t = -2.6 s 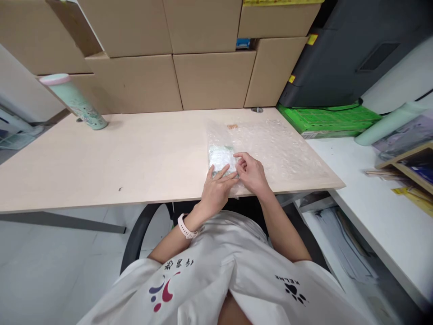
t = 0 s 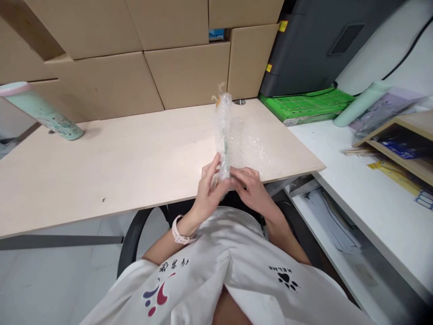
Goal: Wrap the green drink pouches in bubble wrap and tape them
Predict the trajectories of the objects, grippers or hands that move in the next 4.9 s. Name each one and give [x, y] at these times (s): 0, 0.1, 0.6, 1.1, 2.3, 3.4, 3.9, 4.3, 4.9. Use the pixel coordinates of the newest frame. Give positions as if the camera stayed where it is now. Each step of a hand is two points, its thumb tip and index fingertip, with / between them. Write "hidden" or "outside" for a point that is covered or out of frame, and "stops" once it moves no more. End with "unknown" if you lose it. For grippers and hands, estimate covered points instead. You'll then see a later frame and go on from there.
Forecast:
green and white drink pouch: [225, 155] [234, 151] [245, 155] [247, 152] [239, 173] [235, 197] [231, 174] [221, 171] [210, 163]
clear bubble wrap sheet with orange tape: [233, 144] [237, 144] [243, 146] [244, 145] [237, 163] [232, 194] [232, 183] [224, 182] [211, 165]
left hand: [230, 180]/[221, 155] [242, 184]/[238, 157] [252, 178]/[255, 162] [264, 172]/[261, 172] [228, 194]/[244, 193] [222, 182]/[232, 159] [227, 190]/[222, 166] [212, 173]/[212, 160] [230, 186]/[217, 156]
right hand: [232, 181]/[224, 178] [239, 183]/[232, 185] [250, 188]/[245, 187] [254, 191]/[246, 189] [258, 181]/[258, 189] [239, 219]/[235, 201] [233, 193]/[240, 176] [242, 175]/[240, 150] [225, 171]/[218, 155]

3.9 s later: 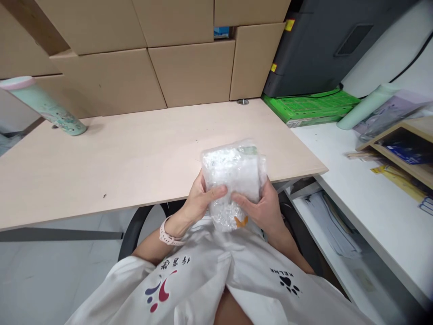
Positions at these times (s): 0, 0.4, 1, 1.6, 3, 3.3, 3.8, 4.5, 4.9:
green and white drink pouch: [231, 174] [222, 171] [211, 162] [211, 163] [209, 163] [213, 162] [195, 162] [205, 161] [204, 162]
clear bubble wrap sheet with orange tape: [233, 183] [224, 182] [212, 165] [212, 166] [238, 145] [239, 145] [241, 152] [248, 149] [238, 150]
left hand: [227, 190]/[223, 165] [213, 173]/[213, 160] [230, 186]/[219, 156] [232, 192]/[218, 156] [172, 166]/[169, 162] [240, 190]/[243, 181] [203, 174]/[196, 172] [186, 173]/[192, 170] [178, 190]/[185, 184]
right hand: [233, 193]/[241, 176] [242, 176]/[242, 150] [226, 171]/[219, 155] [221, 177]/[215, 160] [270, 151]/[278, 139] [273, 147]/[282, 136] [292, 147]/[301, 137] [224, 171]/[216, 164] [212, 163]/[217, 164]

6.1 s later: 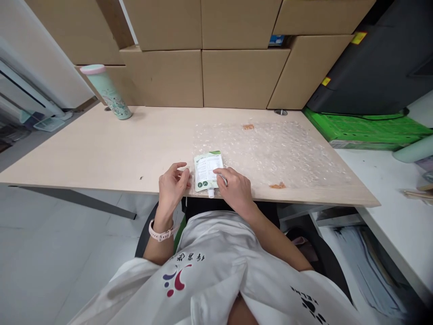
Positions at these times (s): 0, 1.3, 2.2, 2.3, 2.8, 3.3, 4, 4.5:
green and white drink pouch: [208, 171] [237, 163] [237, 161] [238, 161] [241, 163] [243, 161] [258, 167] [262, 170]
clear bubble wrap sheet with orange tape: [274, 161] [286, 158] [283, 158] [284, 157] [286, 158] [285, 154] [291, 166] [286, 159]
left hand: [189, 169]/[188, 165] [243, 188]/[240, 168] [251, 182]/[261, 182] [253, 182]/[262, 184] [238, 171]/[233, 157] [236, 169]/[230, 159] [257, 192]/[279, 184] [257, 196]/[279, 191]
right hand: [221, 176]/[213, 172] [232, 188]/[227, 191] [251, 163]/[252, 164] [252, 159]/[253, 162] [255, 160]/[259, 166] [261, 166]/[253, 165] [251, 196]/[244, 194] [294, 203]/[280, 195]

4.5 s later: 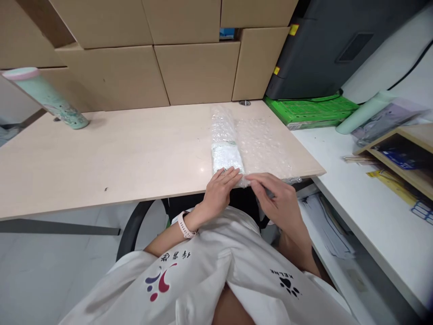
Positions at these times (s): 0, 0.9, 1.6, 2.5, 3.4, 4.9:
green and white drink pouch: [227, 161] [219, 159] [252, 159] [225, 170] [218, 182] [230, 174]
clear bubble wrap sheet with orange tape: [249, 147] [239, 148] [248, 149] [222, 161] [218, 170] [230, 185]
left hand: [227, 185]/[244, 177] [212, 176]/[211, 159] [253, 187]/[266, 172] [208, 185]/[202, 173] [222, 200]/[223, 193] [213, 201]/[222, 171]
right hand: [250, 185]/[239, 180] [224, 185]/[222, 166] [268, 171]/[266, 180] [243, 183]/[243, 176] [241, 190]/[242, 195] [230, 185]/[235, 174]

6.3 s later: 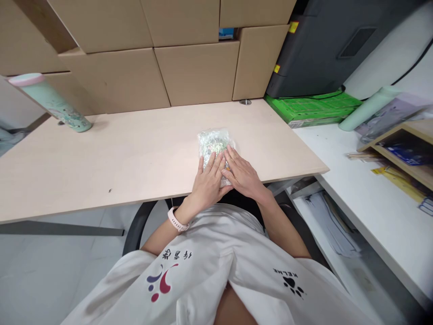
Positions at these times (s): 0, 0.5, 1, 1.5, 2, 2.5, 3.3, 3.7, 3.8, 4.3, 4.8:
green and white drink pouch: [216, 152] [218, 149] [203, 159] [204, 162] [198, 151] [204, 148] [210, 150] [203, 149] [199, 149] [182, 161] [182, 161]
clear bubble wrap sheet with orange tape: [217, 155] [218, 152] [207, 138] [220, 139] [247, 141] [248, 145] [237, 145] stops
left hand: [234, 184]/[227, 157] [222, 174]/[210, 149] [206, 169]/[183, 148] [224, 187]/[226, 174] [181, 167]/[168, 159] [178, 165]/[164, 144] [211, 189]/[213, 185] [201, 186]/[205, 182] [177, 174]/[179, 172] [162, 167]/[154, 161] [158, 169]/[156, 164]
right hand: [221, 170]/[222, 149] [239, 161]/[232, 154] [219, 155]/[200, 154] [267, 143]/[254, 137] [305, 146]/[295, 136] [221, 160]/[213, 156] [219, 158]/[220, 154] [209, 152]/[205, 150] [206, 152]/[202, 149] [193, 165]/[185, 160] [195, 170]/[188, 163]

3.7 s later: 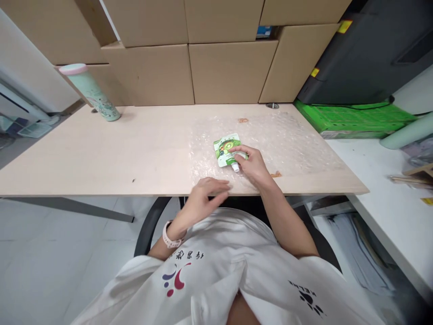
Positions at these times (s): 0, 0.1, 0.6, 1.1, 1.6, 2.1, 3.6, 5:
green and white drink pouch: [227, 151] [224, 150] [204, 161] [206, 161] [226, 149] [236, 156] [248, 159] [255, 157]
clear bubble wrap sheet with orange tape: [267, 151] [267, 151] [267, 151] [267, 151] [280, 149] [273, 150] [261, 148] [257, 147]
left hand: [224, 190]/[227, 187] [201, 174]/[202, 172] [185, 165]/[177, 157] [182, 167]/[180, 161] [232, 171]/[229, 151] [244, 178]/[255, 165] [268, 184]/[269, 169] [257, 182]/[259, 167]
right hand: [234, 156]/[229, 152] [231, 155]/[227, 152] [214, 166]/[207, 160] [216, 172]/[209, 163] [233, 180]/[223, 168] [264, 169]/[256, 164] [263, 181]/[261, 182] [245, 193]/[245, 192]

